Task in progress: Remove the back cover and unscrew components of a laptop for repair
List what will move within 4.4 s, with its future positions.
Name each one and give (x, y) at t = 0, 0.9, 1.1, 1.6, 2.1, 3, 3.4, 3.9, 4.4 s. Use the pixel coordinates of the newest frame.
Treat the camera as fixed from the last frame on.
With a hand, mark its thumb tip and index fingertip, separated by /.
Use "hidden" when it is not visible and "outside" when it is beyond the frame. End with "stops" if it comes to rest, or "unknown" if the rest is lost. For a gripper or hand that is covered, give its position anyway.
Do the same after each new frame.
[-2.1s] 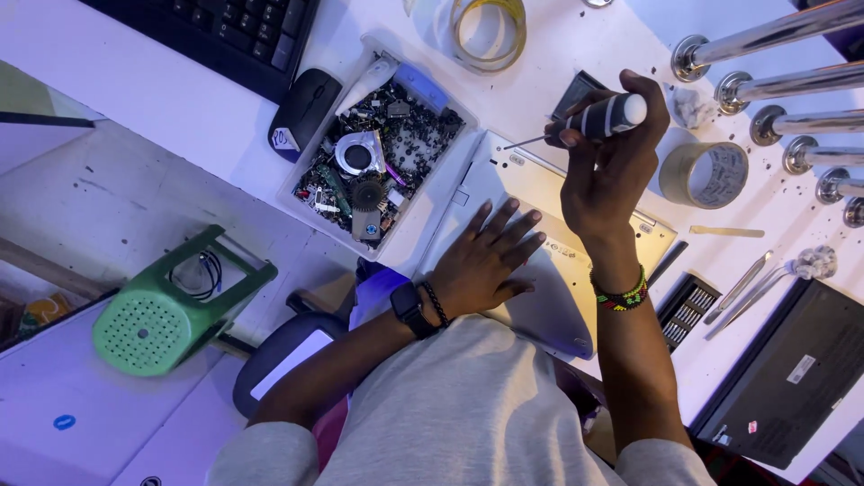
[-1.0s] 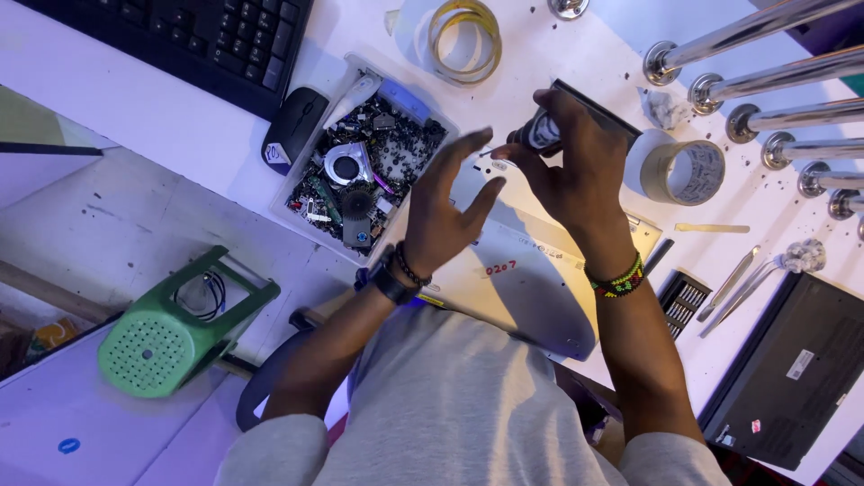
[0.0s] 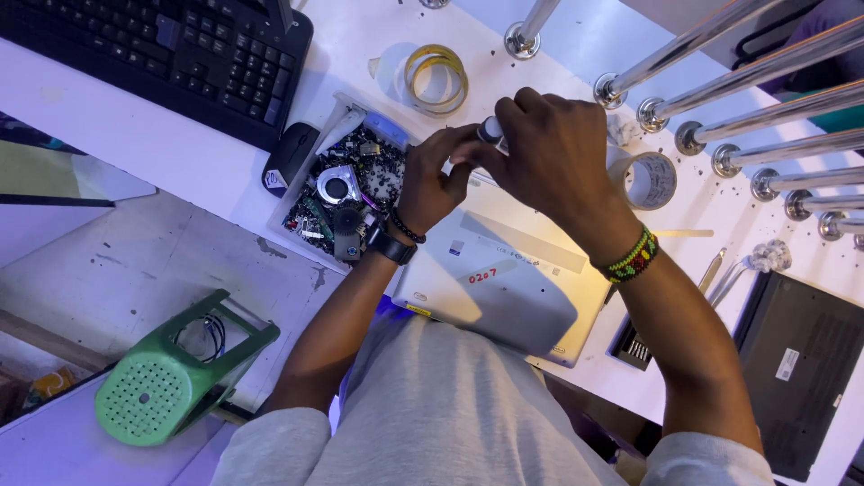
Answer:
black and white handled screwdriver: (487, 132) (477, 148) (485, 140) (480, 145) (483, 155) (499, 156) (491, 160) (490, 172) (494, 168)
left hand: (476, 150)/(486, 125) (467, 147)/(489, 138) (495, 177)/(492, 139) (476, 160)/(492, 148) (475, 155)/(499, 155) (487, 174)/(500, 149) (480, 175)/(494, 151) (483, 183)/(491, 153) (452, 150)/(461, 129)
right hand: (469, 146)/(510, 131) (499, 149)/(485, 134) (467, 150)/(506, 136) (481, 153)/(493, 135) (498, 160)/(482, 140) (492, 166)/(498, 134) (485, 170)/(486, 139) (482, 181)/(480, 159) (487, 177)/(504, 152)

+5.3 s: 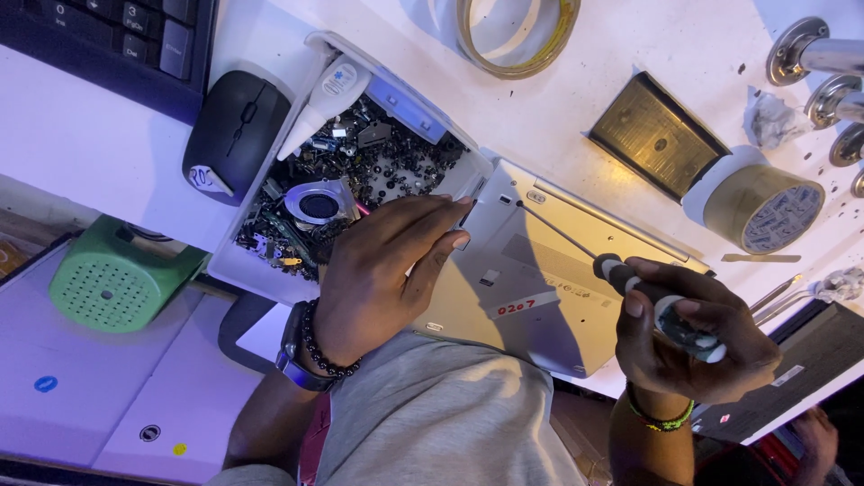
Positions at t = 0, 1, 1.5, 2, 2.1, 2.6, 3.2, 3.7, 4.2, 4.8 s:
black and white handled screwdriver: (626, 278) (599, 278) (609, 320) (602, 316) (624, 296) (612, 303) (635, 327) (592, 307) (590, 295) (603, 276)
left hand: (458, 235)/(470, 205) (530, 262)/(599, 241) (603, 326)/(638, 274) (594, 292)/(626, 273) (592, 281)/(623, 265) (594, 297)/(630, 276) (589, 322)/(648, 287) (564, 256)/(618, 225) (547, 248)/(561, 266) (579, 262)/(600, 278)
right hand: (645, 294)/(699, 320) (645, 351)/(664, 308) (581, 362)/(690, 355) (601, 376)/(656, 338) (645, 330)/(690, 345) (592, 344)/(657, 315) (658, 390)/(683, 348) (662, 376)/(655, 351) (602, 384)/(635, 337) (613, 308)/(662, 289)

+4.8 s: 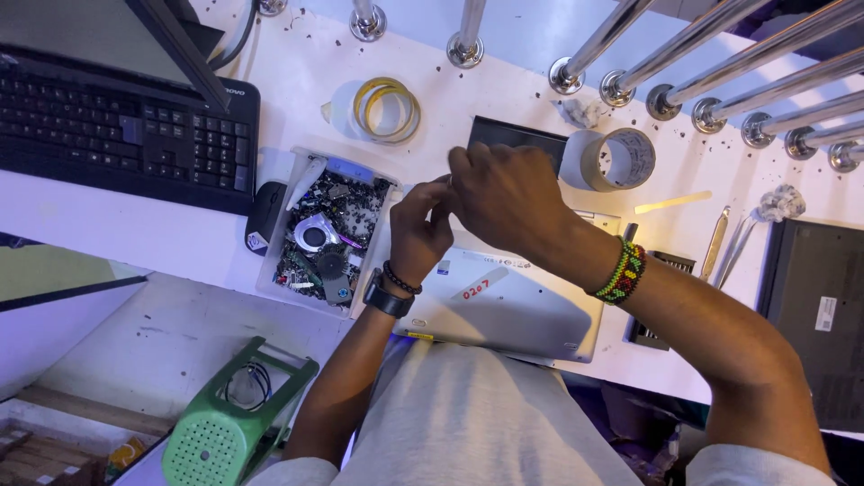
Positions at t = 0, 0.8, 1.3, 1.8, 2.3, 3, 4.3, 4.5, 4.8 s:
black and white handled screwdriver: (447, 186) (439, 194) (438, 195) (556, 172) (628, 209) (568, 204) (542, 202) (526, 201) (542, 211)
left hand: (450, 197)/(459, 197) (453, 203)/(447, 198) (421, 197)/(440, 174) (430, 187)/(435, 181) (526, 253)/(532, 242) (511, 268)/(528, 253) (534, 209)/(545, 197) (524, 208)/(553, 173) (544, 221)/(553, 195)
right hand: (440, 187)/(469, 174) (431, 227)/(426, 150) (419, 207)/(449, 179) (544, 189)/(580, 134) (614, 221)/(658, 190) (563, 209)/(575, 192) (514, 210)/(577, 202) (574, 221)/(526, 208) (523, 223)/(567, 204)

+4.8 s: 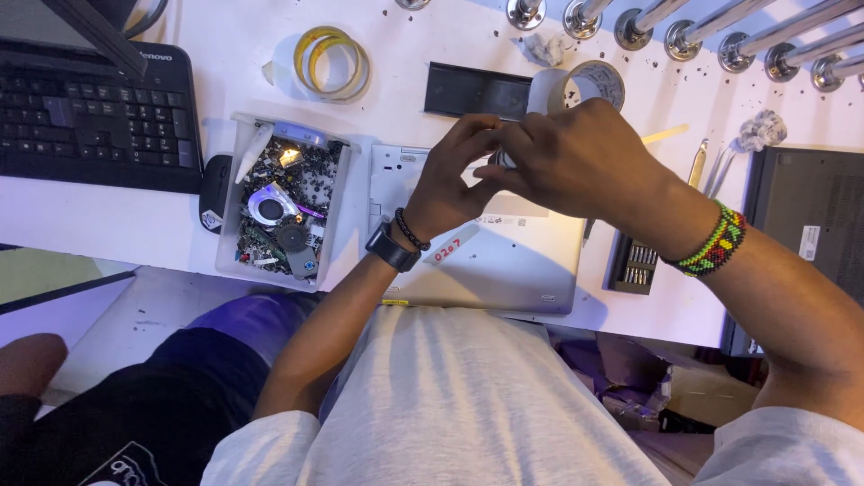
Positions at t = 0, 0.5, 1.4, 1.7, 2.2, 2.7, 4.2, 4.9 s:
black and white handled screwdriver: (501, 157) (499, 162) (502, 136) (494, 150) (478, 143) (495, 147) (668, 144) (655, 150)
left hand: (504, 168)/(512, 138) (507, 182)/(509, 140) (494, 154)/(504, 142) (496, 158)/(493, 160) (490, 159)/(494, 156) (501, 158)/(507, 154) (554, 203)/(561, 185) (555, 203)/(560, 184)
right hand: (481, 172)/(526, 146) (513, 163)/(515, 143) (497, 168)/(513, 102) (521, 139)/(515, 132) (527, 163)/(509, 140) (492, 148)/(525, 135) (669, 147)/(702, 115) (652, 155)/(679, 128)

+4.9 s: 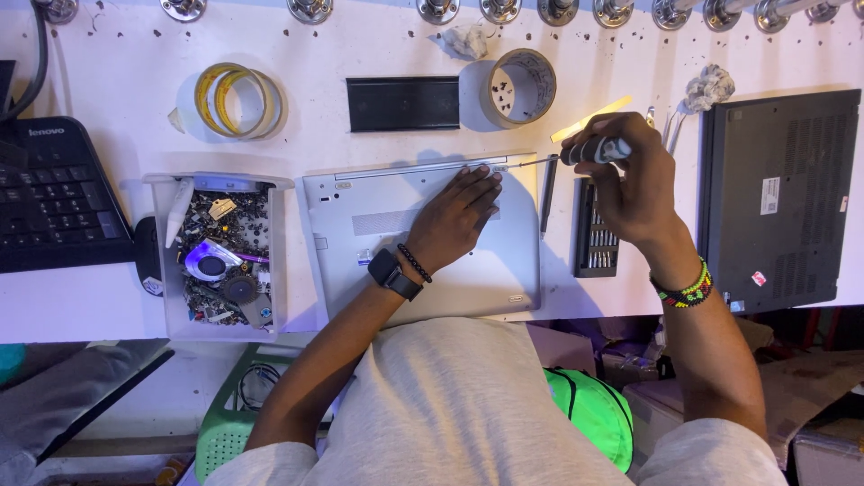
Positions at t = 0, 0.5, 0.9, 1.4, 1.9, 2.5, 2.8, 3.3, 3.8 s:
left hand: (501, 208)/(503, 186) (551, 189)/(555, 142) (558, 162)/(567, 149) (565, 164)/(569, 154) (574, 163)/(579, 137) (572, 159)/(586, 137) (561, 145)/(588, 143) (564, 156)/(575, 139) (541, 160)/(572, 128)
right hand: (580, 158)/(600, 128) (548, 164)/(610, 157) (586, 180)/(576, 146) (564, 178)/(571, 102) (565, 166)/(617, 149) (579, 152)/(623, 152) (612, 160)/(591, 140) (595, 176)/(589, 135) (586, 178)/(573, 104)

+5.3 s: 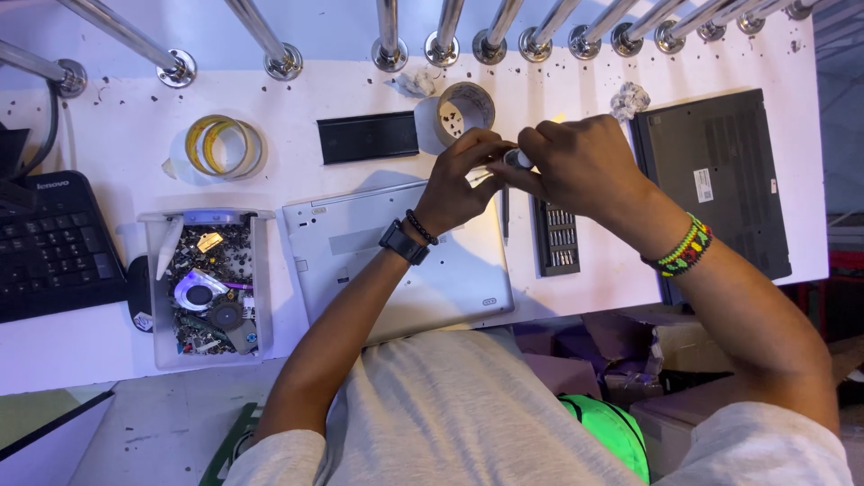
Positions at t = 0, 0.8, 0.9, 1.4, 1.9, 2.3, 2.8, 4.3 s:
black and white handled screwdriver: (514, 159) (511, 157) (509, 163) (499, 170) (491, 171) (486, 173) (477, 173) (475, 176)
left hand: (511, 174)/(517, 141) (503, 168)/(507, 153) (506, 175)/(510, 163) (434, 171)/(446, 159) (415, 197)/(424, 188) (410, 190)/(418, 184) (477, 182)/(476, 162) (472, 184)/(483, 178)
right hand: (495, 175)/(538, 155) (488, 168)/(533, 157) (489, 183)/(488, 130) (501, 183)/(501, 152) (493, 181)/(490, 154) (494, 186)/(494, 179) (462, 219)/(495, 157) (462, 190)/(456, 140)

